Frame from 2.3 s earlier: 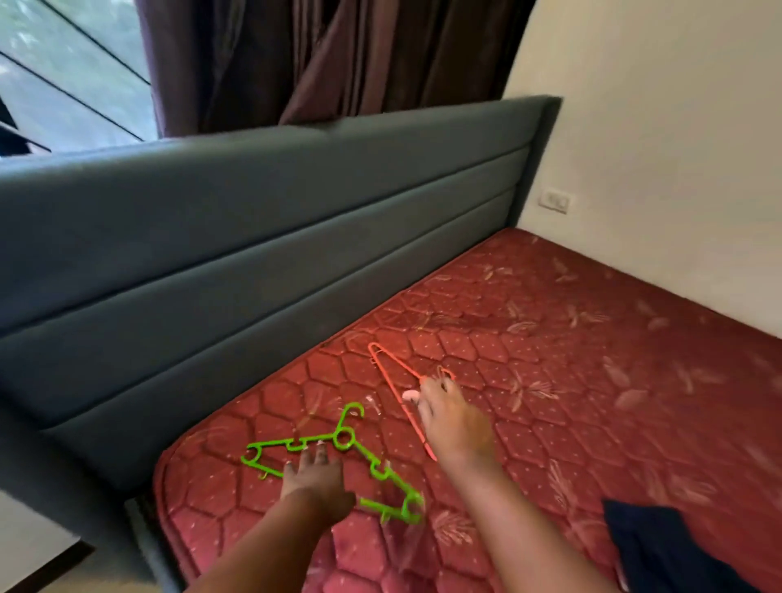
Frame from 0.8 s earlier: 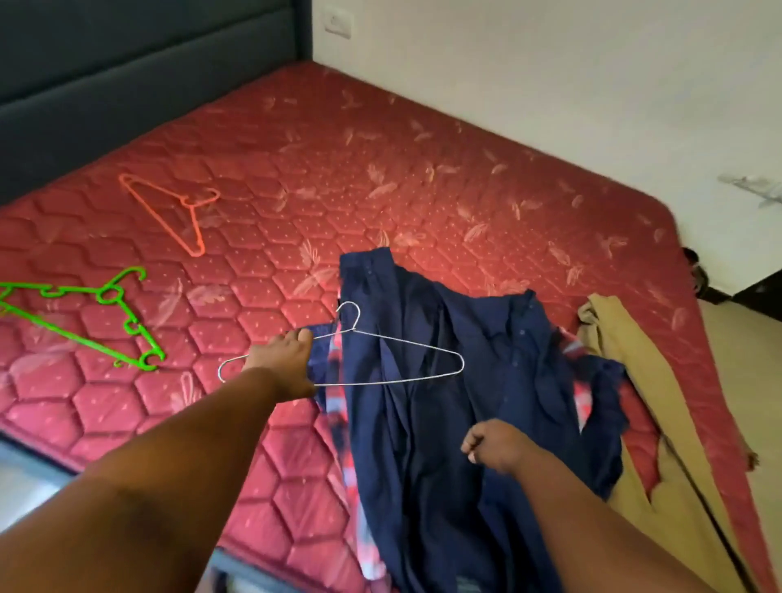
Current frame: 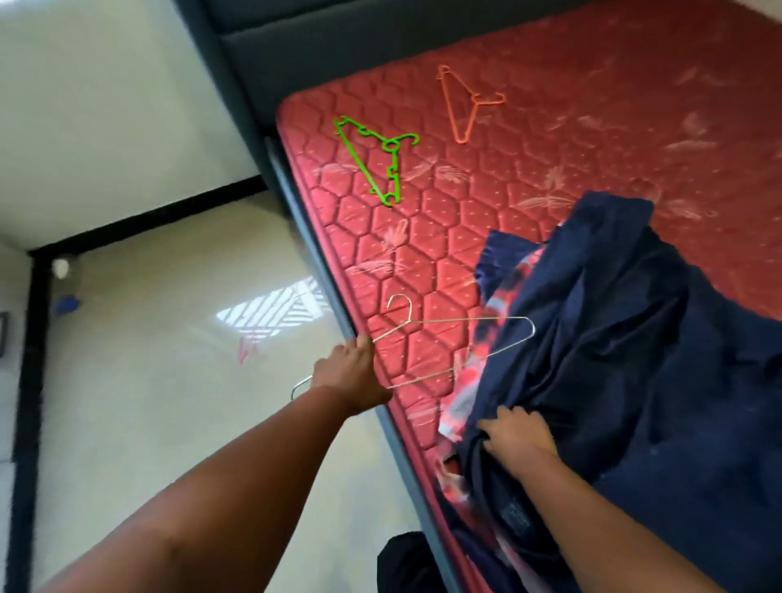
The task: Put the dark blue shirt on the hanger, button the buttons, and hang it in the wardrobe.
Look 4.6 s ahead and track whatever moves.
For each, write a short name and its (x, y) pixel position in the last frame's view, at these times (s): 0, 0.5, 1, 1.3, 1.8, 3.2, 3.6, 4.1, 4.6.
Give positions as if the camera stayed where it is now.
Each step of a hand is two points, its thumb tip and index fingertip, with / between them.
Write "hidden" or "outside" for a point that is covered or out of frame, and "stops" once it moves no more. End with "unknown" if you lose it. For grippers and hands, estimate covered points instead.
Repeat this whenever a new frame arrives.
silver wire hanger: (413, 351) (243, 392) hidden hidden hidden hidden hidden hidden hidden
dark blue shirt: (635, 403) (568, 364) (409, 95) (220, 117) (234, 167) outside outside outside outside
left hand: (393, 390)/(366, 347) (217, 471)/(163, 415) unknown
right hand: (487, 439)/(479, 421) (490, 314)/(498, 295) unknown

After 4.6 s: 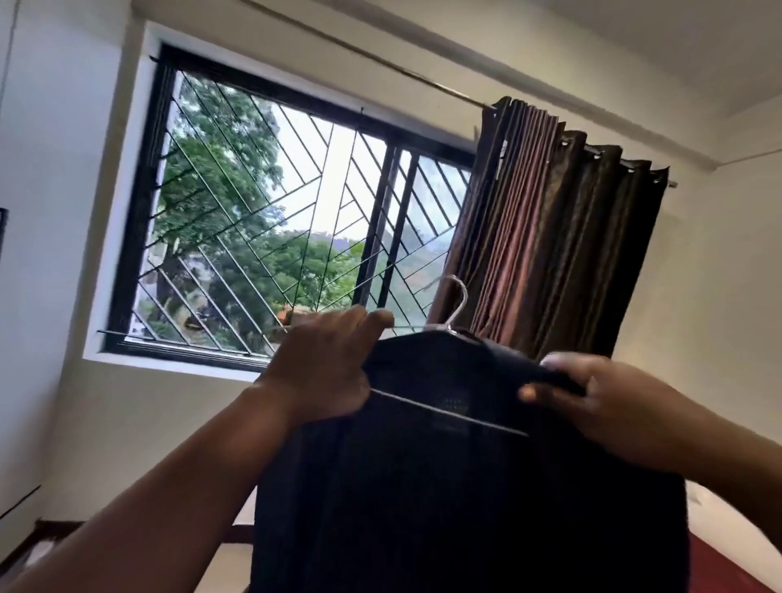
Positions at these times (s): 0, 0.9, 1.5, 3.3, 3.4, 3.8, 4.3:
silver wire hanger: (440, 373) (454, 364) (532, 326) (511, 329) (534, 352) (555, 590) outside
dark blue shirt: (464, 489) (373, 433) (486, 411) (411, 465) (432, 474) (505, 538) (539, 586)
left hand: (357, 374)/(382, 322) (289, 302)/(298, 297) (396, 311)/(370, 282) unknown
right hand: (515, 392)/(527, 393) (468, 322)/(468, 318) (605, 325)/(598, 313) (550, 315)/(559, 316) (569, 345)/(580, 343) (623, 548)/(619, 561) (632, 574)/(633, 573)

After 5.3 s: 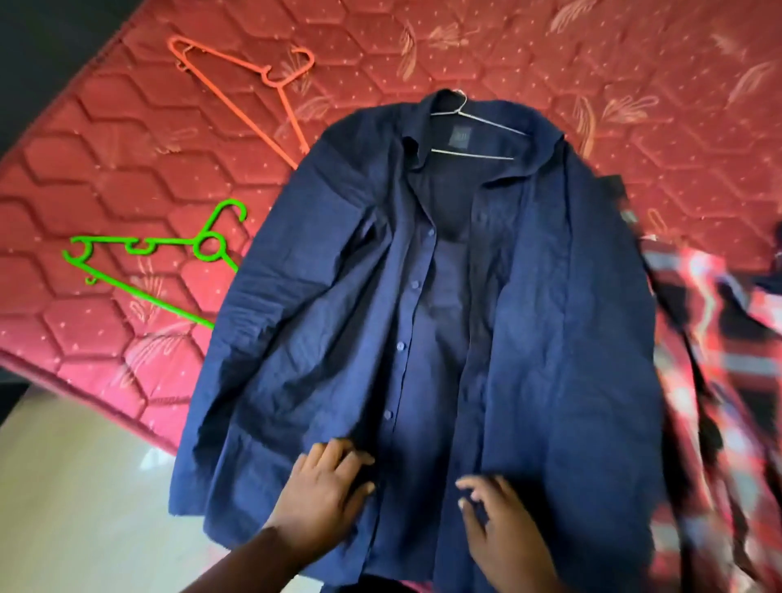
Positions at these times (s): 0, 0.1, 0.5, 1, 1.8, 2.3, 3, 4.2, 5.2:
dark blue shirt: (434, 342) (433, 350) (432, 368) (434, 380) (446, 380) (448, 384) (446, 380) (447, 374) (436, 348)
left hand: (370, 489)/(370, 465) (362, 494)/(361, 475) (376, 491)/(376, 489) (434, 483)/(434, 493) (468, 475)/(466, 478) (463, 474)/(466, 480) (456, 468)/(457, 473) (448, 450)/(451, 474) (434, 392)/(433, 390)
right hand: (459, 507)/(455, 491) (446, 534)/(450, 510) (455, 492)/(466, 479) (477, 462)/(469, 445) (474, 474)/(474, 467) (467, 476)/(464, 476) (458, 471)/(459, 473) (461, 464)/(454, 472) (460, 400)/(463, 392)

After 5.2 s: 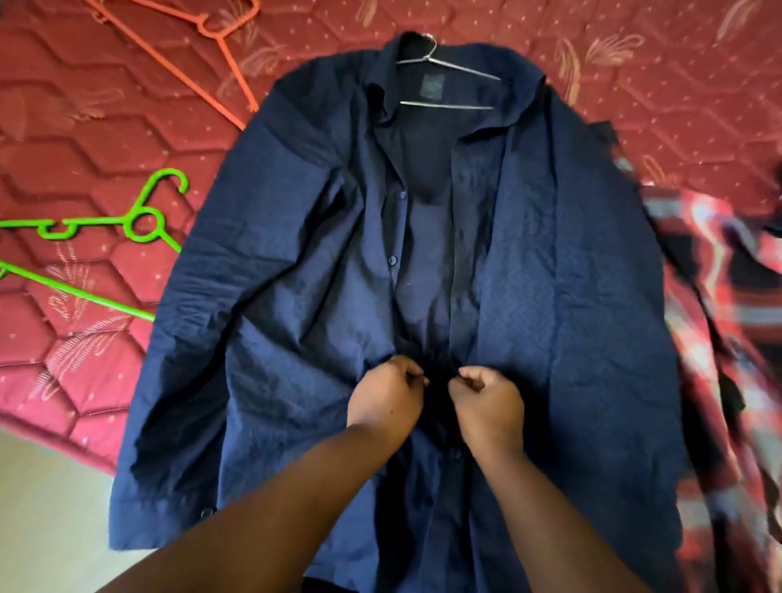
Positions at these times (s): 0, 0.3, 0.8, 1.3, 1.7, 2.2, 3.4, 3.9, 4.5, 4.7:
dark blue shirt: (422, 324) (435, 320) (436, 321) (437, 317) (436, 317) (430, 318) (439, 312) (433, 314) (441, 312) (441, 310)
left hand: (422, 373)/(421, 371) (461, 369)/(466, 370) (447, 360)/(461, 360) (457, 362)/(462, 356) (464, 358)/(466, 367) (440, 352)/(444, 360) (434, 264)/(425, 264) (394, 281)/(391, 271) (399, 197)/(398, 214) (425, 193)/(416, 190)
right hand: (453, 380)/(455, 372) (475, 375)/(473, 369) (464, 365)/(463, 362) (470, 364)/(469, 362) (454, 370)/(456, 370) (449, 369)/(445, 365) (461, 281)/(460, 273) (472, 303)/(475, 311) (475, 298)/(471, 282) (476, 291)/(476, 276)

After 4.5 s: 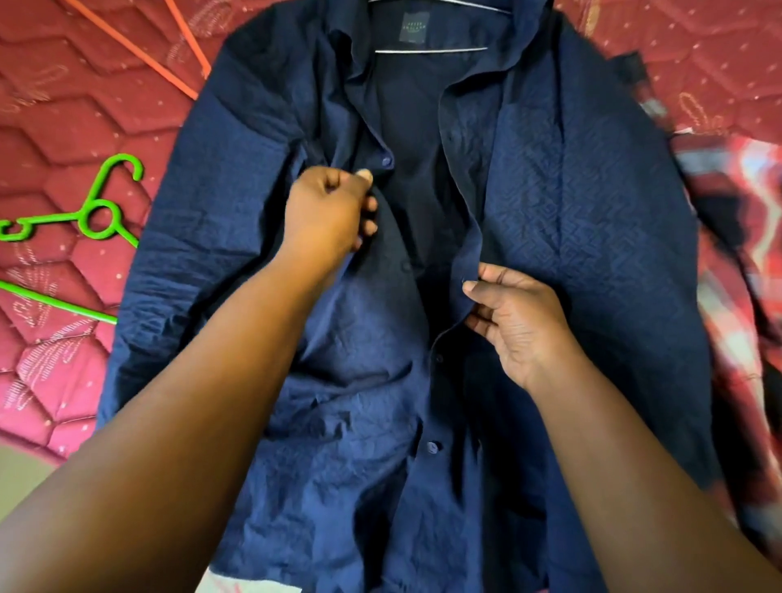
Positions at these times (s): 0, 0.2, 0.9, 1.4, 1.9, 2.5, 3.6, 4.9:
left hand: (366, 173)/(363, 194) (397, 164)/(386, 162) (397, 269)/(392, 256) (411, 266)/(415, 278) (432, 267)/(439, 273) (429, 265)/(434, 272) (433, 262)/(431, 286) (412, 211)/(409, 216)
right hand: (463, 287)/(458, 268) (464, 279)/(464, 261) (434, 276)/(440, 268) (435, 273)/(436, 285) (446, 268)/(444, 271) (438, 276)/(436, 275) (427, 278)/(426, 277) (434, 213)/(450, 212)

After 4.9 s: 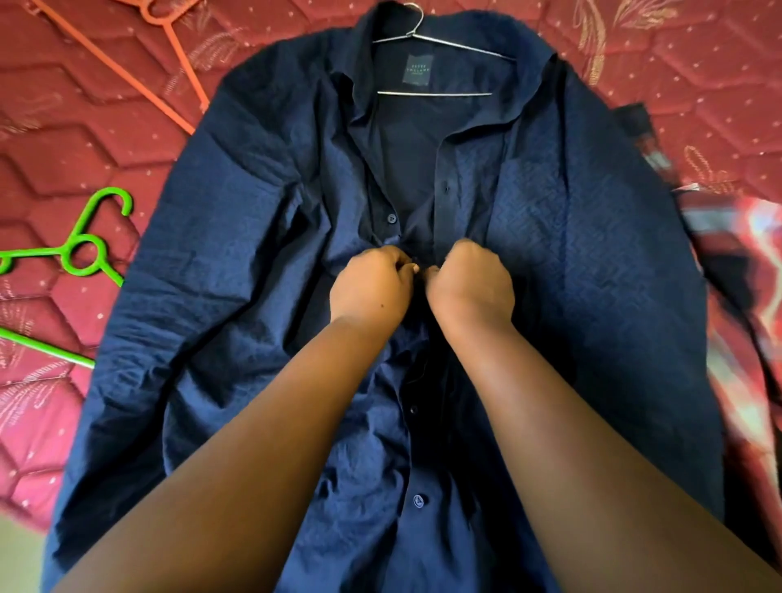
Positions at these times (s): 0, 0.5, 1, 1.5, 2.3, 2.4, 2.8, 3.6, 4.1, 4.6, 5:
dark blue shirt: (413, 348) (422, 352) (430, 355) (417, 351) (417, 348) (417, 347) (415, 344) (417, 347) (415, 346) (414, 339) (416, 340)
left hand: (411, 258)/(407, 262) (412, 253)/(416, 265) (461, 248)/(470, 256) (447, 248)/(455, 257) (433, 250)/(444, 258) (431, 255)/(442, 260) (428, 256)/(439, 259) (429, 236)/(429, 263) (428, 241)/(430, 265) (402, 204)/(408, 200) (441, 203)/(440, 195)
right hand: (433, 261)/(450, 259) (464, 259)/(466, 258) (493, 250)/(486, 247) (461, 249)/(466, 241) (445, 261)/(441, 262) (441, 264)/(439, 264) (444, 267)/(437, 262) (430, 257)/(437, 258) (427, 247)/(436, 273) (479, 177)/(478, 195) (467, 198)/(470, 199)

